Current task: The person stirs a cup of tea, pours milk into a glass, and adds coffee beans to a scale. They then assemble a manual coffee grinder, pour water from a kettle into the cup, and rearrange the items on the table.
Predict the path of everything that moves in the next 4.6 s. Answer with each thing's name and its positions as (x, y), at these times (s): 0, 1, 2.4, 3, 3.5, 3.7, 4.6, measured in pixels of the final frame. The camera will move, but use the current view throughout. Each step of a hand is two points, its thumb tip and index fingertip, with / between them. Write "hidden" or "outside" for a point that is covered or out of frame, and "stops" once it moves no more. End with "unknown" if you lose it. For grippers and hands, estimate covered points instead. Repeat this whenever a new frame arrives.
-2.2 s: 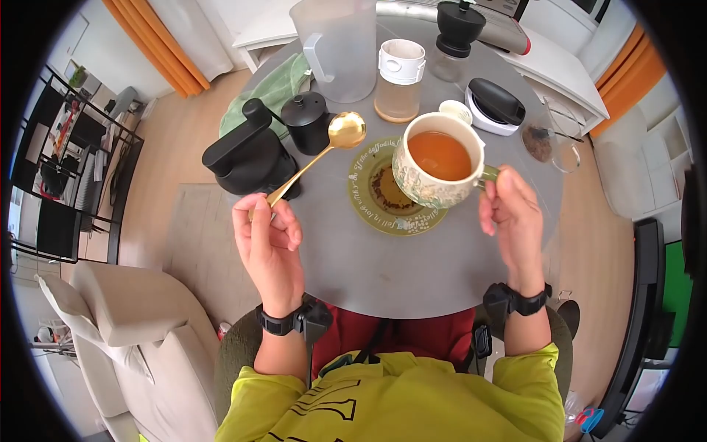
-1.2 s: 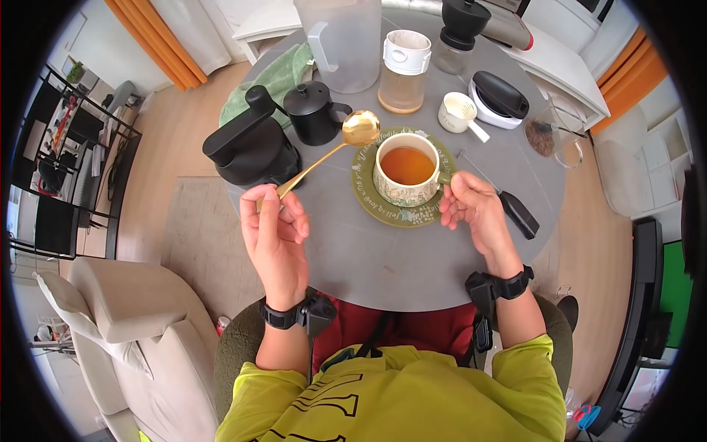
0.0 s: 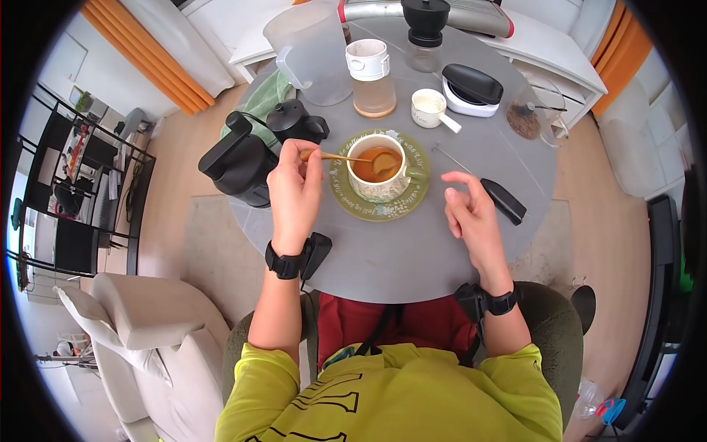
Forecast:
long gold spoon: (344, 158) (346, 165) (332, 170) (325, 181) (328, 187) (328, 185) (332, 164)
left hand: (318, 153)/(316, 152) (327, 155)/(318, 146) (296, 195)/(295, 188) (290, 205)/(290, 199) (295, 204)/(294, 199) (293, 203)/(294, 199) (313, 184)/(312, 183)
right hand: (448, 191)/(444, 182) (451, 218)/(443, 220) stops

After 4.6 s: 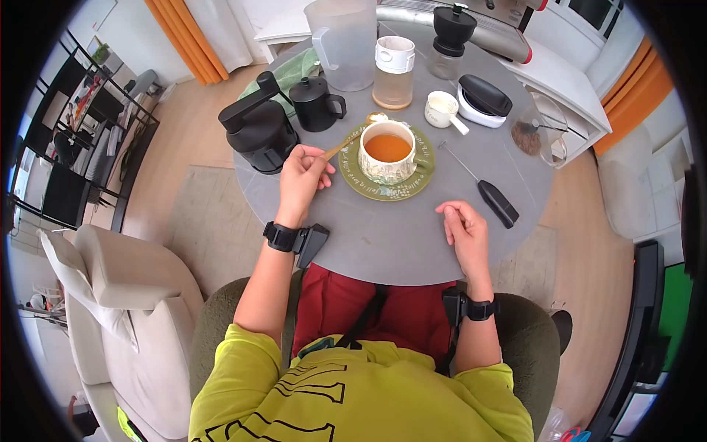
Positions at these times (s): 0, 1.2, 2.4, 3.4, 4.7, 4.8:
floral teacup with green handle: (388, 154) (398, 162) (388, 184) stops
green saucer: (387, 161) (395, 169) (387, 191) stops
long gold spoon: (346, 140) (369, 140) (420, 180) (456, 165) (419, 172) (419, 172)
left hand: (324, 156)/(324, 155) (372, 221)/(370, 206) (345, 201)/(347, 175) (339, 191)/(341, 175) stops

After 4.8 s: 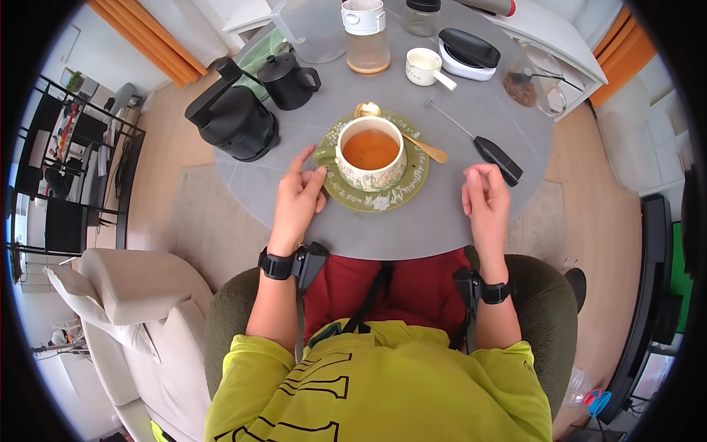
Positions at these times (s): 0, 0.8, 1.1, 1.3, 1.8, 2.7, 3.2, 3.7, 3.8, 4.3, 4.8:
floral teacup with green handle: (370, 155) (372, 145) (370, 124) (369, 112) (370, 107) stops
green saucer: (371, 162) (372, 156) (372, 136) (371, 124) (372, 120) (337, 118) stops
long gold spoon: (405, 135) (407, 129) (405, 108) (401, 99) (401, 94) (407, 99) stops
black grinder lid with crank: (225, 106) (225, 106) (225, 106) (225, 106) (225, 106) (223, 108) (228, 130) (323, 177) (329, 176) (329, 187) (336, 181)
dark translucent grinder bowl: (249, 138) (249, 138) (249, 138) (249, 138) (249, 138) (250, 139) (260, 162) (342, 217) (347, 215) (352, 223) (357, 220)
left hand: (323, 171)/(318, 152) (330, 170)/(318, 152) (329, 151)/(321, 134) (329, 142)/(319, 125) (332, 131)/(319, 118) (251, 139)/(212, 119) (261, 168)/(217, 150) (360, 223)/(284, 190) (366, 220)/(287, 190) (367, 226)/(275, 190) (356, 209)/(315, 155)
right hand: (470, 171)/(466, 175) (471, 183)/(465, 193) (471, 184)/(466, 194) (471, 182)/(466, 194) (468, 183)/(464, 194) (466, 182)/(461, 193) (469, 181)/(462, 192) (467, 182)/(462, 193) (466, 181)/(460, 191) (359, 244)/(380, 189) (394, 130)/(373, 86)

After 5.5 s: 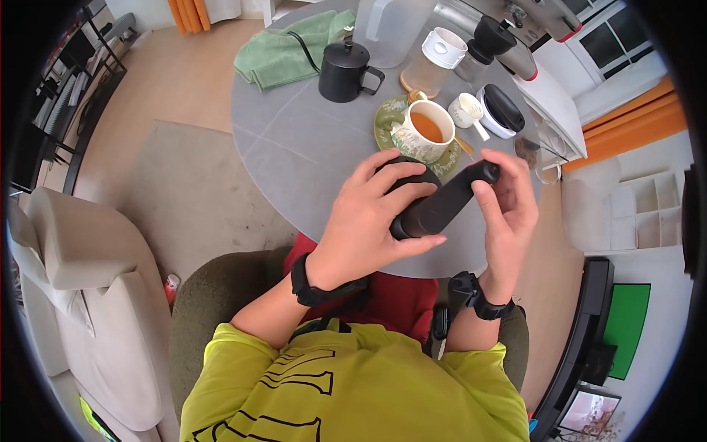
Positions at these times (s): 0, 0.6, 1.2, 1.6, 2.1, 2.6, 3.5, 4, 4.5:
black grinder lid with crank: (422, 208) (423, 207) (426, 206) (435, 203) (438, 203) (444, 204) (437, 204) (430, 198) (429, 194)
left hand: (433, 235)/(426, 191) (424, 233)/(425, 188) (424, 229)/(427, 187) (426, 232)/(426, 189) (428, 232)/(425, 189) (430, 231)/(429, 188) (431, 230)/(431, 188) (430, 229)/(430, 186) (424, 220)/(429, 186)
right hand: (484, 182)/(483, 154) (486, 170)/(479, 148) (484, 173)/(487, 151) (474, 173)/(483, 153) (482, 175)/(473, 159) (492, 184)/(498, 162) (480, 183)/(483, 158) (483, 190)/(508, 151) (409, 251)/(438, 201)

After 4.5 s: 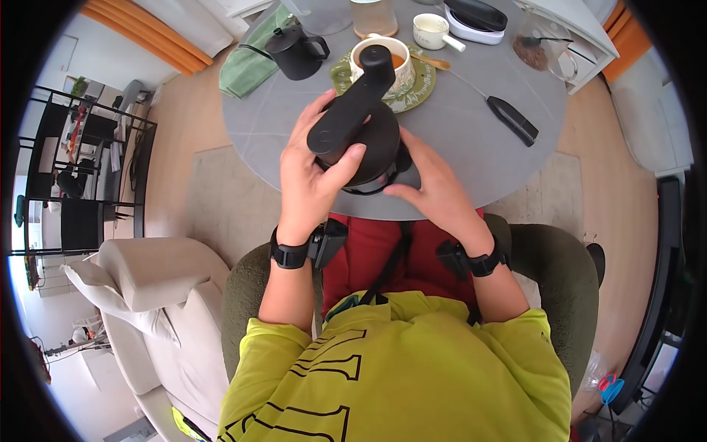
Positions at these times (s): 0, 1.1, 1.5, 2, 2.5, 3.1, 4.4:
black grinder lid with crank: (353, 122) (239, 105) (251, 100) (262, 96) stops
dark translucent grinder bowl: (373, 179) (358, 147) (357, 148) (355, 149) (355, 149) (371, 148) (357, 147)
metal grinder blade: hidden (359, 153) (359, 153) (359, 153) (359, 153) (363, 153) (276, 86)
left hand: (361, 150)/(355, 115) (233, 97)/(238, 91) (262, 97)/(255, 89) (274, 96)/(250, 85) (260, 107)/(232, 76) (340, 156)/(350, 137) (249, 95)/(241, 86)

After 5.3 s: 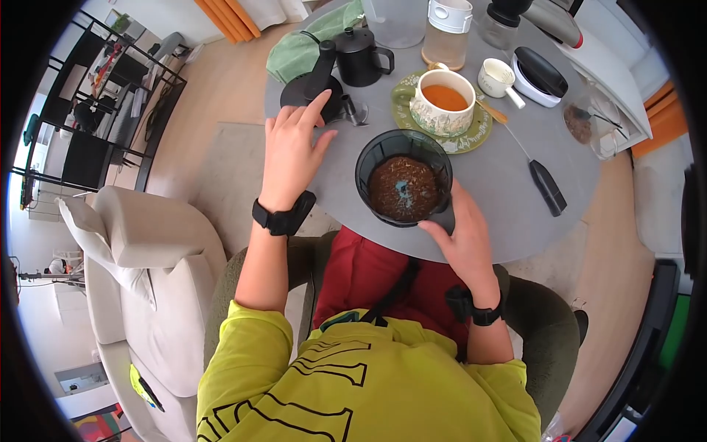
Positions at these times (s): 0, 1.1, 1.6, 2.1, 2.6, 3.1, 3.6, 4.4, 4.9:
dark translucent grinder bowl: (403, 178) (420, 192) (483, 210) (491, 212) (496, 214) (501, 211) (473, 233) (472, 220) (457, 225)
left hand: (329, 134)/(331, 95) (394, 252)/(373, 152) (374, 200)/(371, 166) (376, 198)/(376, 168) unknown
right hand: (424, 223)/(449, 175) (400, 239)/(468, 160) (452, 260)/(539, 184) (459, 259)/(548, 189) (464, 259)/(558, 191) (465, 258)/(554, 190) (448, 285)/(522, 199) (446, 269)/(524, 192) (436, 265)/(508, 195)

